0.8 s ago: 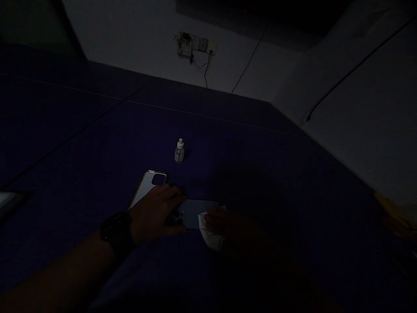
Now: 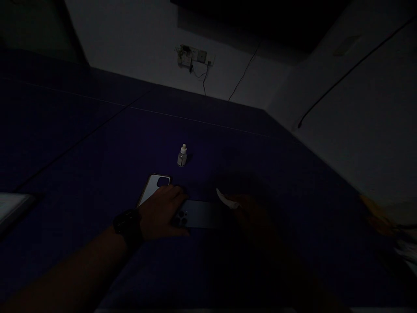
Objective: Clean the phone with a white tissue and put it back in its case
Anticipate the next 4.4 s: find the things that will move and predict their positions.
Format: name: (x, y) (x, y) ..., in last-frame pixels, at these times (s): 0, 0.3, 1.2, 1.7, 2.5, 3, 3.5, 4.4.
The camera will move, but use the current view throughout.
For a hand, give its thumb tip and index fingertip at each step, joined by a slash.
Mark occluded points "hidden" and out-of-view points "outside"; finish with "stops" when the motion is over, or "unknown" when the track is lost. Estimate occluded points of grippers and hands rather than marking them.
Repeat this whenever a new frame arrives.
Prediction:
white tissue: (227, 200) (207, 206) (202, 206) (199, 214) (209, 211) (212, 221) (206, 227) (207, 219)
right hand: (236, 206)/(224, 196) (217, 214)/(201, 202) (212, 218)/(197, 207) (210, 225)/(194, 215) (218, 223)/(203, 214) (217, 237)/(200, 224) (216, 240)/(199, 227) (216, 234)/(200, 221)

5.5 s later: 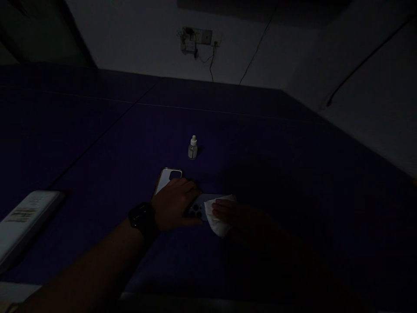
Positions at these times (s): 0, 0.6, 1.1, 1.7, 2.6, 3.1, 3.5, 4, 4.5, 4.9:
white tissue: (220, 215) (227, 218) (224, 220) (228, 213) (214, 212) (215, 218) (212, 214) (214, 211) (220, 206) (206, 200)
left hand: (202, 225)/(203, 197) (201, 226)/(204, 197) (201, 225)/(204, 197) (202, 226)/(204, 197) (201, 228)/(202, 198) (202, 228)/(202, 199) (203, 228)/(202, 199) (202, 226)/(203, 198) (199, 229)/(198, 195) (203, 223)/(194, 195)
right hand: (235, 228)/(215, 216) (235, 230)/(216, 215) (234, 231)/(216, 218) (235, 227)/(217, 213) (224, 229)/(207, 216) (226, 229)/(208, 217) (224, 229)/(206, 215) (224, 234)/(208, 217) (234, 217)/(214, 205) (216, 212)/(200, 201)

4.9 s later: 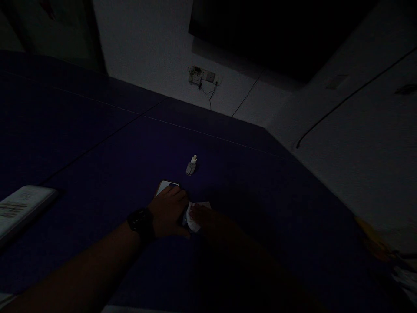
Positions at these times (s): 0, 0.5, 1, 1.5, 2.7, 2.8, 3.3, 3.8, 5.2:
white tissue: (197, 215) (205, 214) (200, 208) (199, 210) (197, 215) (206, 214) (209, 213) (205, 218) (198, 225)
right hand: (205, 227)/(191, 216) (208, 225)/(194, 211) (205, 221)/(191, 208) (203, 223)/(190, 209) (203, 228)/(189, 215) (209, 226)/(196, 213) (211, 225)/(197, 212) (214, 229)/(199, 215) (202, 238)/(186, 224)

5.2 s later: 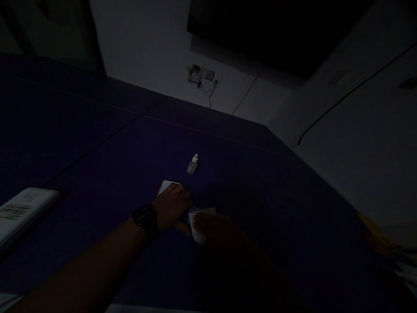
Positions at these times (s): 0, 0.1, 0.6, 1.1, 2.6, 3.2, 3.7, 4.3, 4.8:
white tissue: (201, 223) (194, 220) (200, 219) (228, 225) (212, 203) (213, 209) (213, 213) (216, 229) (204, 237)
left hand: (192, 232)/(190, 209) (191, 226)/(190, 209) (191, 232)/(193, 208) (191, 204)/(201, 194) (200, 259)/(206, 195) stops
right hand: (205, 237)/(189, 223) (202, 236)/(186, 223) (205, 234)/(190, 222) (235, 231)/(221, 222) (218, 216)/(203, 207) (220, 223)/(204, 213) (219, 226)/(203, 215) (225, 243)/(208, 229) (209, 251)/(193, 236)

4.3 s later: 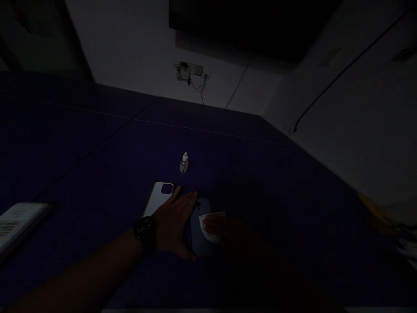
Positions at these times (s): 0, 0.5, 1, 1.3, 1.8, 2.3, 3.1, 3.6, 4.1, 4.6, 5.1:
white tissue: (211, 226) (200, 235) (200, 230) (201, 239) (201, 233) (202, 222) (203, 230) (202, 233) (202, 251) (204, 243) (215, 245)
left hand: (195, 259)/(200, 195) (195, 258)/(200, 195) (194, 257)/(201, 195) (193, 255)/(201, 195) (194, 258)/(202, 196) (193, 261)/(202, 199) (199, 267)/(201, 201) (194, 269)/(202, 202) (191, 270)/(201, 202) (201, 272)/(202, 205) (201, 275)/(203, 204)
right hand: (221, 239)/(203, 227) (206, 248)/(188, 235) (205, 244)/(190, 233) (206, 252)/(190, 239) (207, 244)/(192, 232) (207, 239)/(192, 228) (213, 266)/(195, 237) (211, 271)/(193, 242) (215, 287)/(194, 254) (215, 280)/(197, 244) (227, 276)/(209, 252)

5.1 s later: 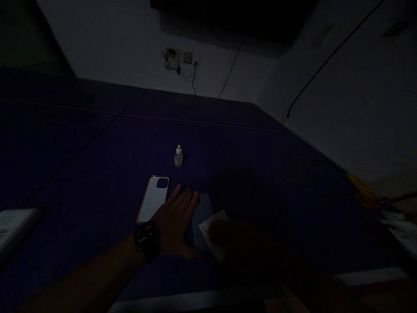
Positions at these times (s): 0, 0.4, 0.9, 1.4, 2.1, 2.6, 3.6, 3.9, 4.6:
white tissue: (214, 233) (214, 231) (214, 242) (216, 227) (222, 208) (218, 217) (216, 208) (216, 229) (212, 216)
left hand: (202, 262)/(200, 196) (201, 259)/(199, 195) (200, 260)/(199, 195) (204, 256)/(201, 193) (188, 237)/(189, 202) (190, 239)/(188, 208) stops
right hand: (227, 260)/(208, 240) (228, 257)/(209, 236) (225, 262)/(207, 244) (217, 250)/(207, 237) (229, 218)/(220, 207) (224, 232)/(209, 218) (222, 224)/(208, 210) (224, 248)/(208, 228) (217, 239)/(203, 217)

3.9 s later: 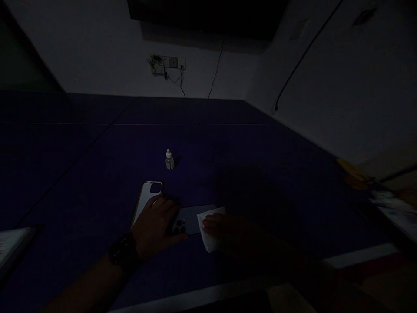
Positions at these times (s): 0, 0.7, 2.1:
white tissue: (210, 228) (206, 215) (187, 221)
right hand: (220, 245)/(203, 228) (212, 237)/(197, 217) (186, 259)/(176, 228)

